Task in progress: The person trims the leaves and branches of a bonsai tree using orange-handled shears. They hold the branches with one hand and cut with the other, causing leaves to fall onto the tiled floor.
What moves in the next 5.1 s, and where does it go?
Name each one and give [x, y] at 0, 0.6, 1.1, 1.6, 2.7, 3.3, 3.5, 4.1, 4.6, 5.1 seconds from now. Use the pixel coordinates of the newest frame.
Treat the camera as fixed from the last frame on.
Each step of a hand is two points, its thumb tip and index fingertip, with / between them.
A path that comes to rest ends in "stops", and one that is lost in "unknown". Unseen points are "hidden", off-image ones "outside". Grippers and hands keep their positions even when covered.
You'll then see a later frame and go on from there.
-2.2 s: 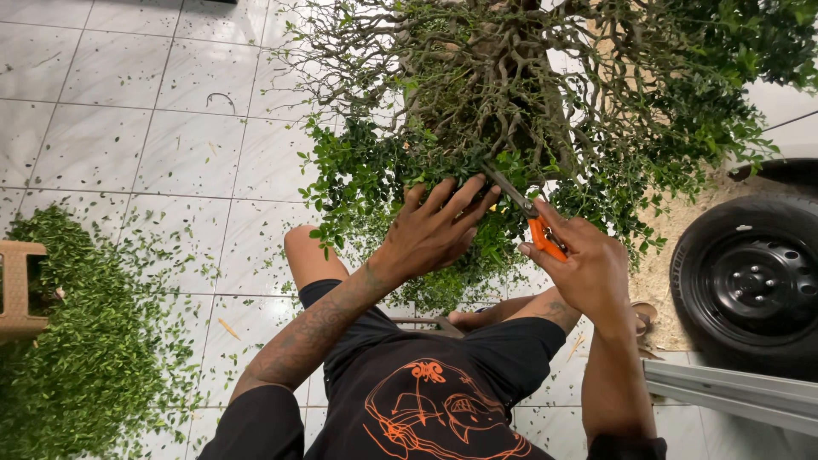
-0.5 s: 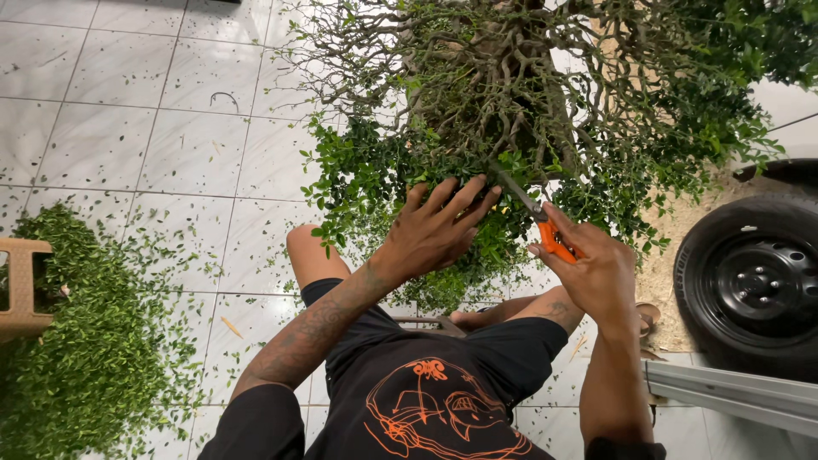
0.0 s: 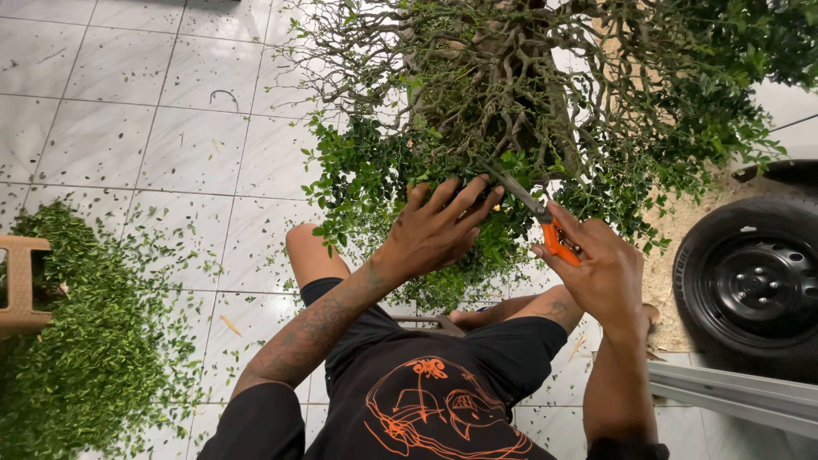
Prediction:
left hand: [475, 226]/[498, 194] [476, 226]/[498, 194] [475, 225]/[497, 193] [474, 227]/[497, 195] [470, 227]/[483, 205] stops
right hand: [539, 248]/[551, 206] [563, 240]/[560, 209] [554, 235]/[552, 204] [553, 236]/[555, 205] [544, 239]/[537, 206] [541, 239]/[542, 207] [550, 246]/[548, 206] [551, 231]/[548, 202] [556, 235]/[546, 202] [538, 256]/[537, 215]

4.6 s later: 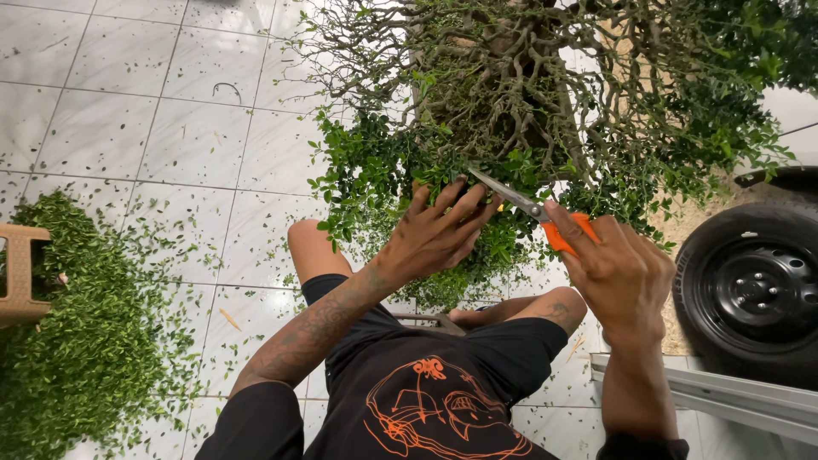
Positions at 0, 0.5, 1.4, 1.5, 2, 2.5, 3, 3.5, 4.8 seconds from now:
right hand: [562, 235]/[554, 202] [544, 256]/[545, 215] [535, 256]/[541, 217] [533, 257]/[539, 217] [532, 256]/[537, 212] [527, 253]/[533, 212] [529, 259]/[535, 211] [533, 255]/[533, 208] [538, 248]/[535, 212]

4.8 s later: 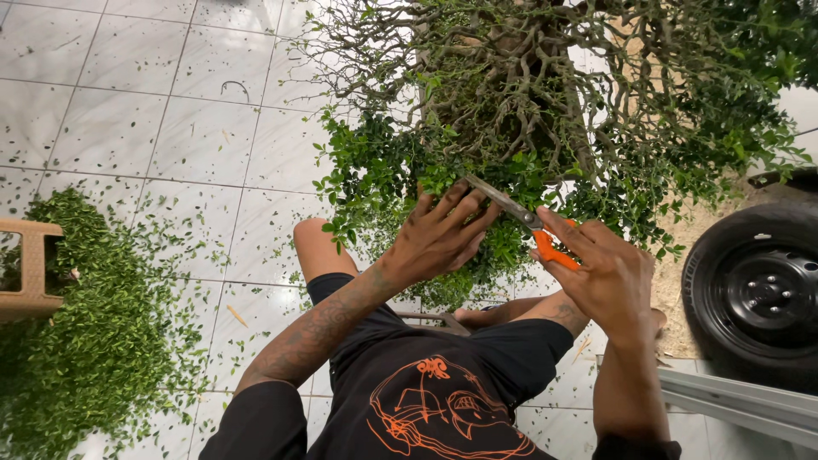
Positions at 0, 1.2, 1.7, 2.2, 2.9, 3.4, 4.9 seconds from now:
orange-handled pruning shears: [533, 221] [533, 221] [531, 220] [546, 208] [535, 181] [533, 178] [624, 264]
left hand: [480, 231]/[498, 203] [481, 230]/[496, 203] [481, 230]/[497, 204] [483, 231]/[502, 200] [481, 233]/[501, 201] [481, 236]/[501, 202] [515, 217]/[520, 156]
right hand: [543, 252]/[540, 215] [540, 253]/[538, 211] [537, 251]/[534, 210] [555, 234]/[559, 199] [579, 180]/[546, 163] [566, 178]/[541, 158] [591, 304]/[642, 251]

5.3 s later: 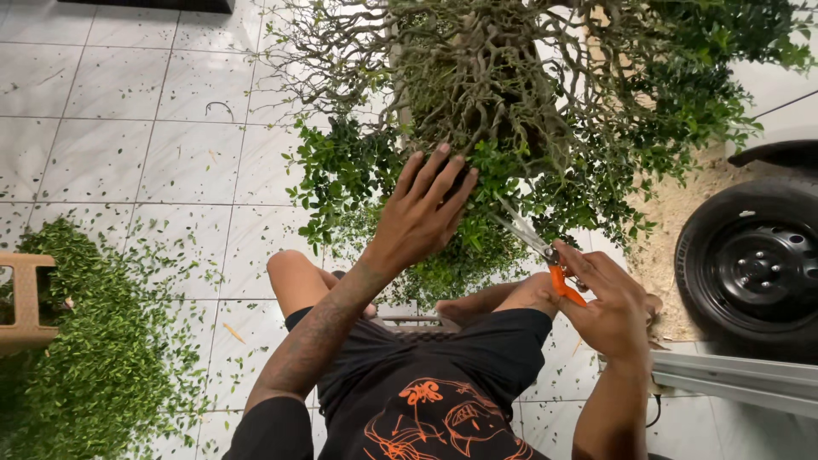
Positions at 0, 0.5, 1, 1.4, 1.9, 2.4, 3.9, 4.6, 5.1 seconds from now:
orange-handled pruning shears: [551, 254] [549, 237] [537, 235] [533, 231] [526, 244] [524, 244] [523, 226] [537, 215] [539, 205]
right hand: [539, 288]/[557, 244] [536, 274]/[555, 233] [526, 264]/[538, 231] [521, 259]/[538, 227] [522, 283]/[522, 246] [527, 270]/[506, 273] [504, 256]/[528, 221] [527, 252]/[552, 208] [545, 244]/[552, 198]

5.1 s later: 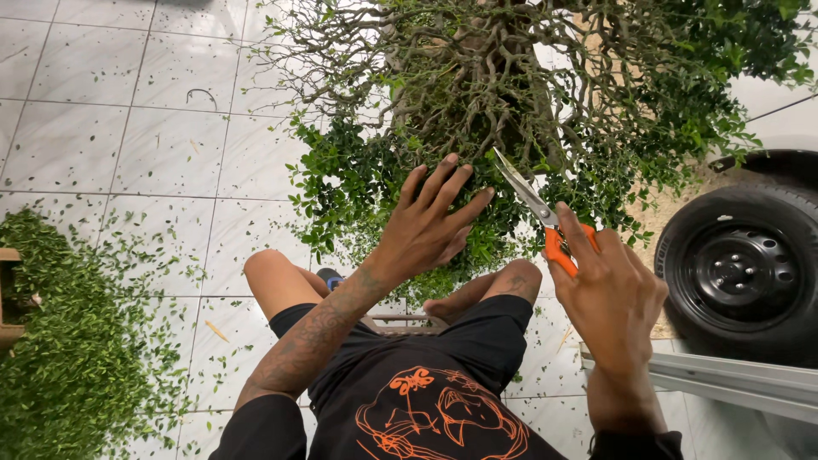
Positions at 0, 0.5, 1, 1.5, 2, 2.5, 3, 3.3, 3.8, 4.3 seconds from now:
orange-handled pruning shears: [548, 218] [554, 218] [539, 276] [556, 257] [539, 278] [535, 269] [528, 266] stops
right hand: [552, 258]/[563, 212] [553, 264]/[571, 207] [543, 314]/[549, 260] [544, 292]/[565, 250] [528, 316]/[539, 271] [523, 306]/[543, 265] [520, 305]/[535, 269] [514, 301]/[520, 267] [521, 296]/[514, 275] [522, 293]/[510, 280]

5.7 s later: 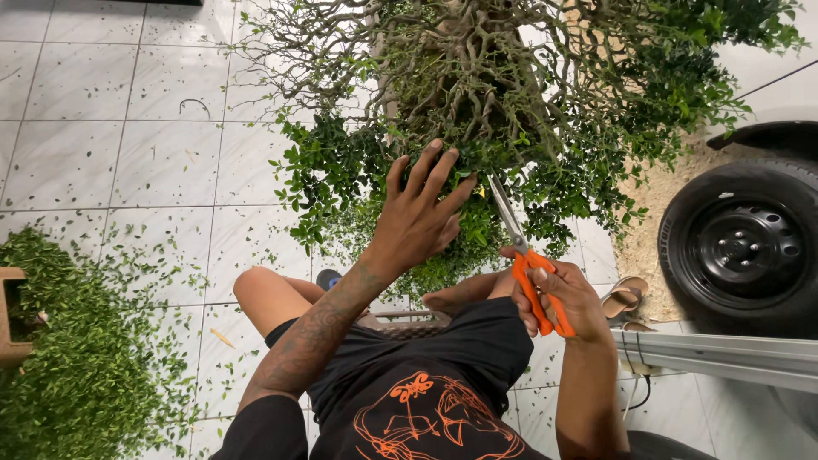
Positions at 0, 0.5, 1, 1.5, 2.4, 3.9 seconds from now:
orange-handled pruning shears: [520, 243] [521, 245] [520, 243] [521, 239] [552, 221] [543, 210]
right hand: [535, 263]/[512, 284] [546, 258]/[507, 282] [531, 267]/[508, 277] [523, 269]/[511, 247] [541, 258]/[551, 213] [531, 244]/[548, 205]

